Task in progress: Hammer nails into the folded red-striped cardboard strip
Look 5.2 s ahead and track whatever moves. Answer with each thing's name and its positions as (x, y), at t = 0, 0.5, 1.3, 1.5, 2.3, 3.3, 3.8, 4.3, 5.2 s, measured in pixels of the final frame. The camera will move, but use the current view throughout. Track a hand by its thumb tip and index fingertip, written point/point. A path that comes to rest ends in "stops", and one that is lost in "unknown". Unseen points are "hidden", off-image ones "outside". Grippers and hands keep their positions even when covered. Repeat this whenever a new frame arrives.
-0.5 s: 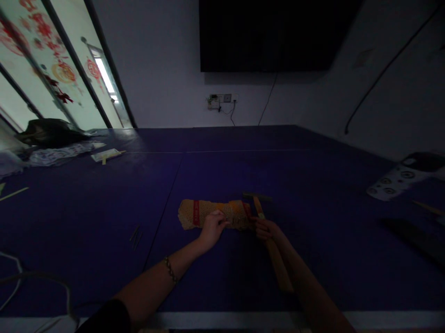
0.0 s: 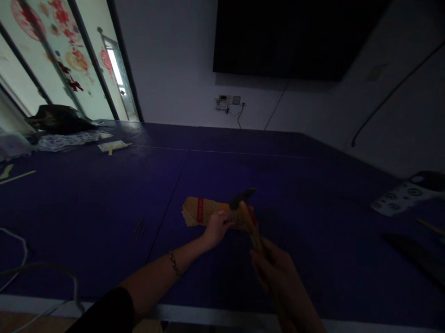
wooden-handled hammer: (257, 242) (248, 245) (247, 244) (245, 244) (245, 247) (248, 246) (252, 247) (255, 249) hidden
right hand: (248, 249)/(246, 244) (243, 259)/(241, 245) (241, 259)/(238, 241) (242, 261)/(237, 244) (241, 262)/(238, 247) (244, 264)/(244, 249) unknown

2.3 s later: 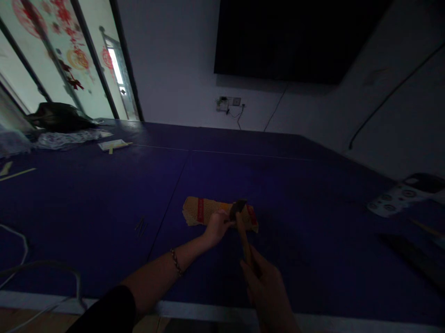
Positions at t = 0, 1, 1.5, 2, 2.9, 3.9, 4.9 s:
wooden-handled hammer: (245, 245) (248, 244) (252, 245) (255, 247) hidden (244, 243) (239, 243)

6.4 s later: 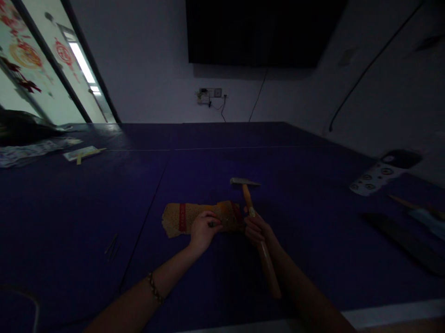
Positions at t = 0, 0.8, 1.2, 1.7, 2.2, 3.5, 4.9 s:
left hand: (221, 227)/(222, 227) (143, 244)/(144, 227) (126, 271)/(123, 251) (126, 278)/(132, 267) unknown

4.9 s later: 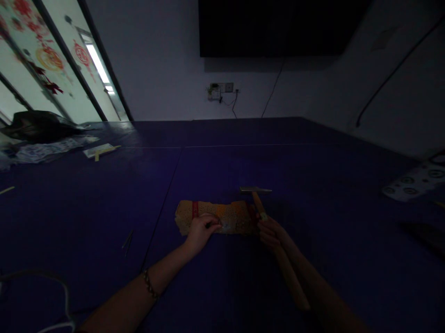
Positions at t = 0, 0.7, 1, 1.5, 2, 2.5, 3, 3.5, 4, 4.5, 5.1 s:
wooden-handled hammer: (275, 240) (275, 240) (275, 240) (279, 238) (247, 249) (247, 251) (246, 251) (244, 249) (239, 249) stops
right hand: (260, 222)/(257, 219) (260, 221)/(257, 219) (260, 221)/(257, 218) (262, 222)/(261, 218) (236, 264)/(234, 253) (237, 267)/(235, 254) (238, 268)/(234, 252) (239, 272)/(236, 251) stops

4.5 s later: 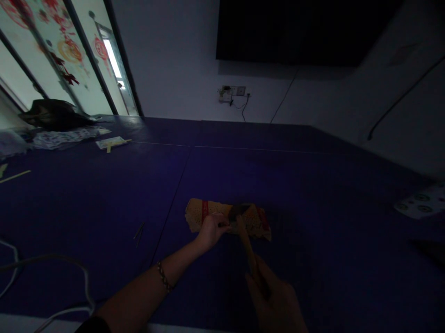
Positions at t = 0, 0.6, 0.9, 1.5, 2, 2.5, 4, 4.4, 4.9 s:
wooden-handled hammer: (249, 250) (250, 250) (249, 250) (294, 244) (295, 243) (293, 243) (287, 247) stops
small metal nail: hidden hidden hidden hidden hidden hidden (152, 239) (195, 222) (220, 221)
left hand: (230, 229)/(228, 232) (230, 229)/(229, 232) (229, 229)/(228, 233) (230, 229)/(232, 227) (230, 232)/(230, 216) (199, 227)/(204, 222) (146, 251)/(156, 253) (195, 225)/(196, 228) (220, 222)/(220, 224)
right hand: (247, 272)/(244, 255) (247, 275)/(244, 256) (247, 277)/(243, 256) (284, 237)/(278, 231) (286, 220)/(294, 227) (283, 223)/(291, 227) (275, 225)/(279, 229) (274, 225)/(276, 226) (275, 226)/(274, 225)

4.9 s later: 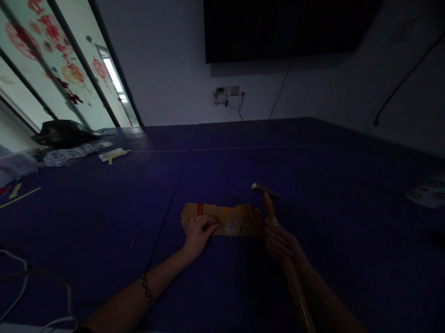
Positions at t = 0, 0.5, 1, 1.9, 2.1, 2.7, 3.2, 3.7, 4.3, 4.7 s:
wooden-handled hammer: (284, 250) (281, 248) (281, 248) (236, 246) (235, 247) (247, 250) (245, 250) (245, 251) (240, 249) (235, 249)
right hand: (271, 227)/(270, 225) (268, 229)/(269, 228) (267, 229)/(268, 228) (232, 266)/(229, 258) (231, 269)/(229, 258) (241, 272)/(238, 259) (240, 273)/(237, 257) (242, 271)/(238, 257) (236, 271)/(233, 255) (233, 268)/(230, 255)

